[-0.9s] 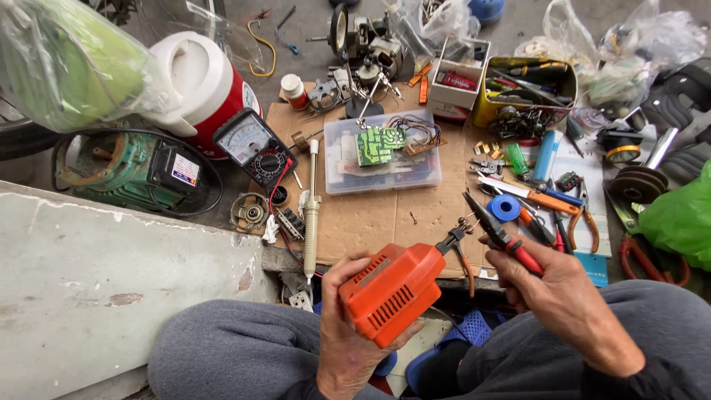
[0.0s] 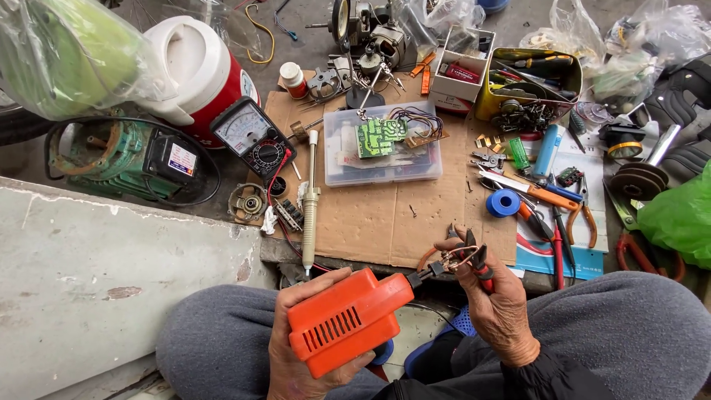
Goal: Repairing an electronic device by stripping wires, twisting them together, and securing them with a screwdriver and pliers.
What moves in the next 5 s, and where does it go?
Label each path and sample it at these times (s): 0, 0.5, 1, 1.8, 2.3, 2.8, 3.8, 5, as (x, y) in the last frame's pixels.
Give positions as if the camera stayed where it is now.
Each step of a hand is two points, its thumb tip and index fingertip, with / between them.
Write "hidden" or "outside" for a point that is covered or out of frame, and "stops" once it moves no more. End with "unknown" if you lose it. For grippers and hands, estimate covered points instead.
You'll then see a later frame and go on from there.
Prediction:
left hand: (384, 349)/(328, 283) (376, 355)/(322, 287) (372, 352)/(318, 287) (376, 354)/(326, 283) (367, 355)/(326, 285) (363, 358)/(325, 287) (379, 361)/(340, 289) (384, 363)/(333, 294)
right hand: (457, 268)/(453, 236) (459, 267)/(466, 231) (451, 269)/(453, 237) (454, 267)/(462, 240) (447, 278)/(453, 262) (451, 275)/(457, 265) (451, 275)/(454, 265) (449, 268)/(444, 238)

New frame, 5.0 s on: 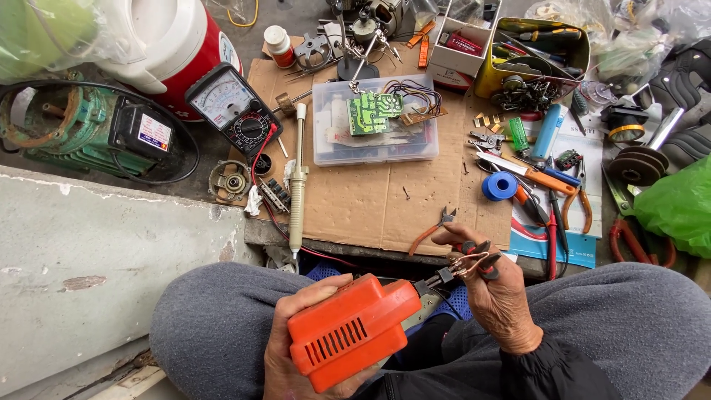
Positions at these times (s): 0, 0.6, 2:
orange soldering gun: (351, 328) (352, 325) (322, 251)
red and black handled pliers: (483, 261) (487, 261) (386, 205)
left hand: (384, 362)/(330, 288) (384, 359)/(334, 285) (307, 232)/(294, 245)
right hand: (453, 259)/(448, 227) (450, 256)/(455, 253) (370, 216)/(390, 231)

